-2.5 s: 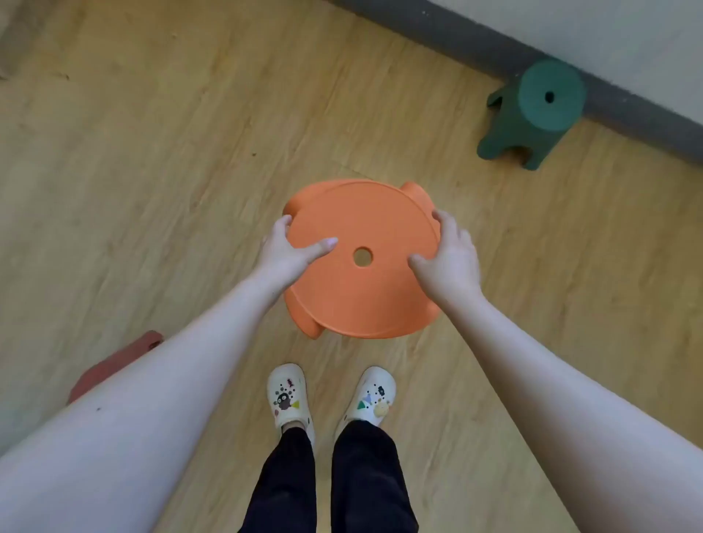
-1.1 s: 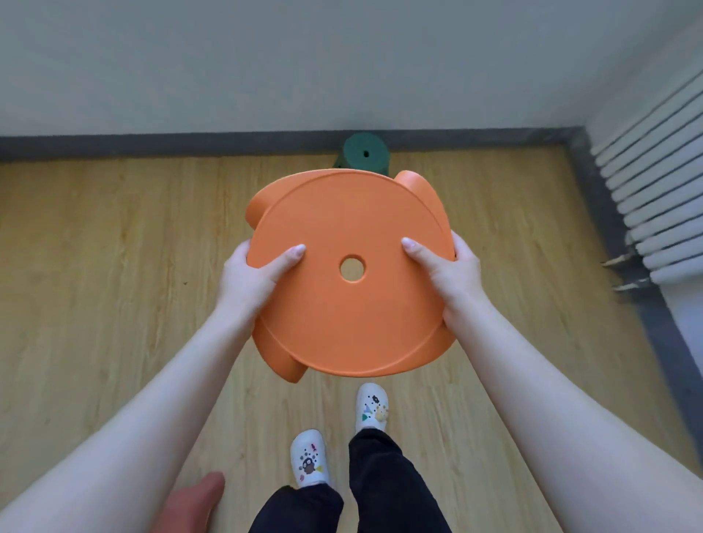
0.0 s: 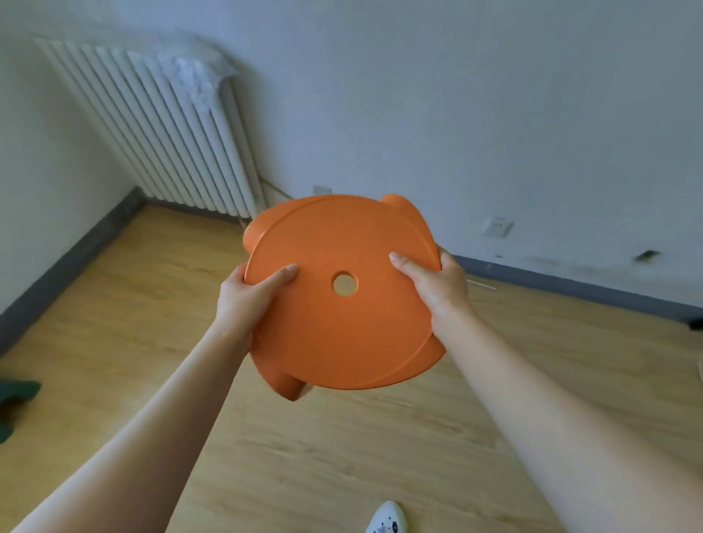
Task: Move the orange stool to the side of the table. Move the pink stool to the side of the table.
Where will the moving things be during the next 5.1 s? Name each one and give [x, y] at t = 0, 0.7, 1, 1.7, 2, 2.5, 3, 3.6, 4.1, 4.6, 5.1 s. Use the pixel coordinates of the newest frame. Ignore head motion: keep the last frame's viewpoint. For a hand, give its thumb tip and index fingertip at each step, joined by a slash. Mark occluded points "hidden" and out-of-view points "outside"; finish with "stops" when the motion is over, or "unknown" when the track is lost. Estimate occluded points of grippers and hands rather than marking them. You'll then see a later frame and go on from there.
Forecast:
orange plastic stool: [345, 291] [609, 261] [669, 255] outside outside [696, 312] [679, 327] [682, 332] [682, 332] [682, 332] hidden
left hand: [295, 260]/[273, 261] [635, 192]/[585, 193] outside/[659, 177] outside outside outside/[701, 257] outside/[681, 278] outside/[702, 258] outside outside/[684, 179] [663, 276]/[627, 262]
right hand: [388, 251]/[413, 244] outside outside outside outside outside outside outside outside outside/[690, 186] [644, 242]/[618, 247]

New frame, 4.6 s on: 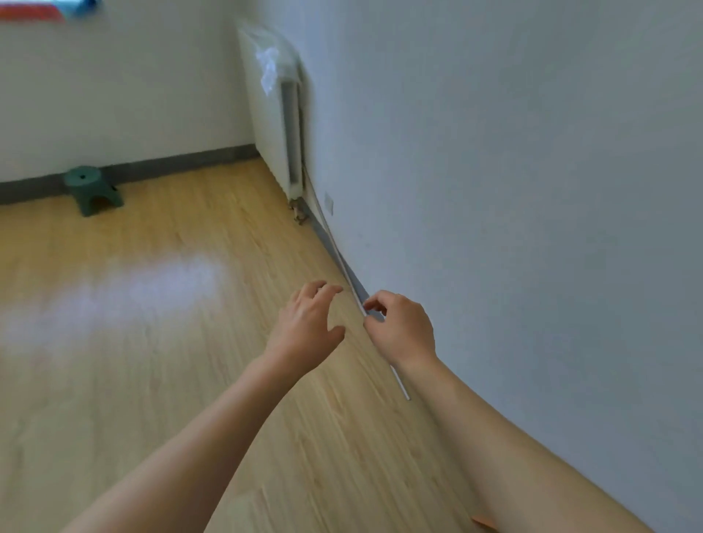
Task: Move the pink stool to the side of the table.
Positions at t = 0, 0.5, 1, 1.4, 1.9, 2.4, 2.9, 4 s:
left hand: [346, 323]/[341, 281] [128, 271]/[112, 236] [6, 202]/outside outside outside outside outside outside
right hand: [368, 314]/[362, 302] [162, 249]/[159, 245] [41, 184]/[34, 186] outside outside outside outside outside

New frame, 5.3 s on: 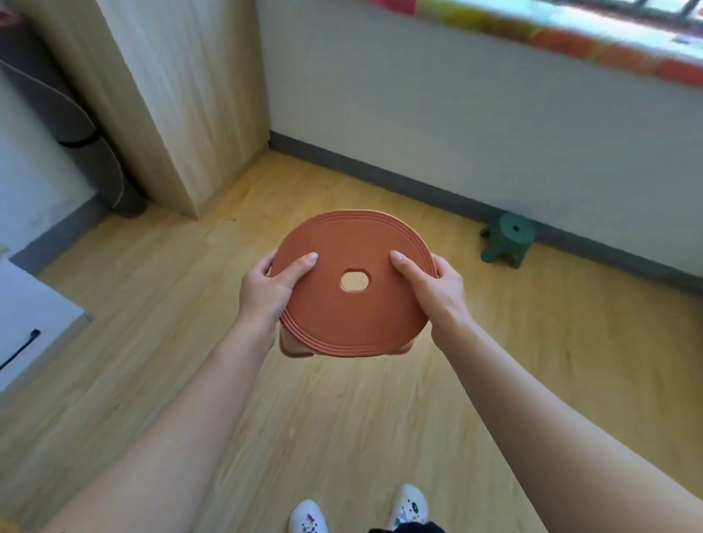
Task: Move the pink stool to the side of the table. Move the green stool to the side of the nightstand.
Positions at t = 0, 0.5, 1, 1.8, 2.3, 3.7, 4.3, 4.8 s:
small pink stool: [353, 284] outside outside hidden hidden outside outside outside
left hand: [318, 256]/[297, 252] outside/[626, 340] outside unknown
right hand: [392, 251]/[410, 249] outside unknown

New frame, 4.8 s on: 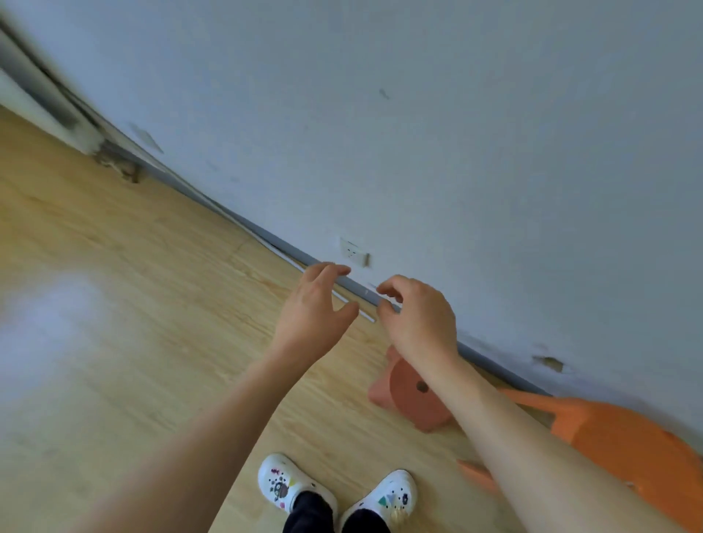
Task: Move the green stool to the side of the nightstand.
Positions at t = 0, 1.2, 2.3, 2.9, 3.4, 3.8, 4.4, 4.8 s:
left hand: [357, 298]/[349, 263] outside outside outside outside outside outside outside
right hand: [384, 296]/[378, 287] outside outside outside outside outside outside outside

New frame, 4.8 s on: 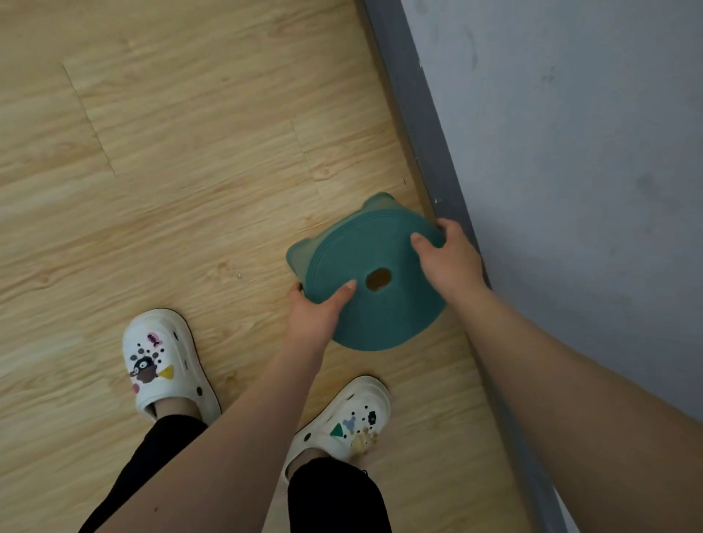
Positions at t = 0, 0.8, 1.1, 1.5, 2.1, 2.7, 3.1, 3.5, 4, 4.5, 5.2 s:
small green stool: [376, 277] [286, 183] outside hidden hidden hidden hidden hidden hidden hidden outside
left hand: [353, 281]/[312, 280] [174, 161]/[172, 164] unknown
right hand: [415, 232]/[435, 220] [338, 60]/[387, 86] unknown

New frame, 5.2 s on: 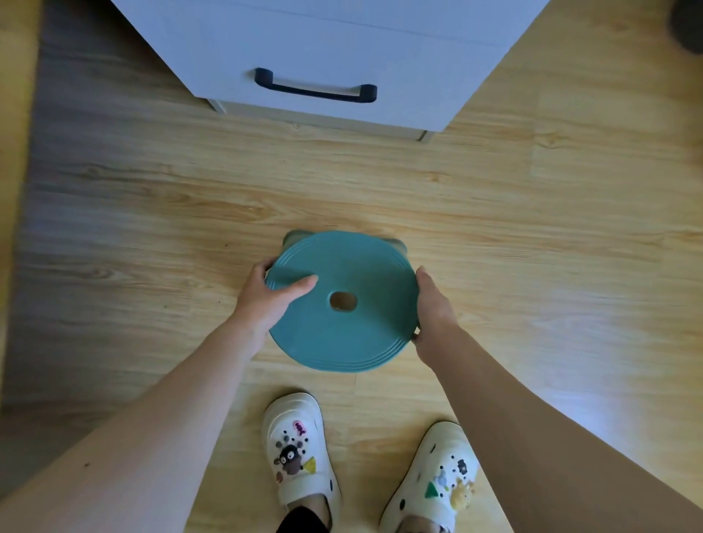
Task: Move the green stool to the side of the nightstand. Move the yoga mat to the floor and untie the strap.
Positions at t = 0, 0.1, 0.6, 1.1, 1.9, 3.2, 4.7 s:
small green stool: [343, 300] [344, 299] [344, 322] [344, 322] hidden hidden hidden
left hand: [318, 279]/[285, 260] [318, 277]/[286, 260] [377, 244]/[357, 172] unknown
right hand: [417, 269]/[404, 285] [418, 267]/[406, 283] [498, 215]/[482, 208] unknown

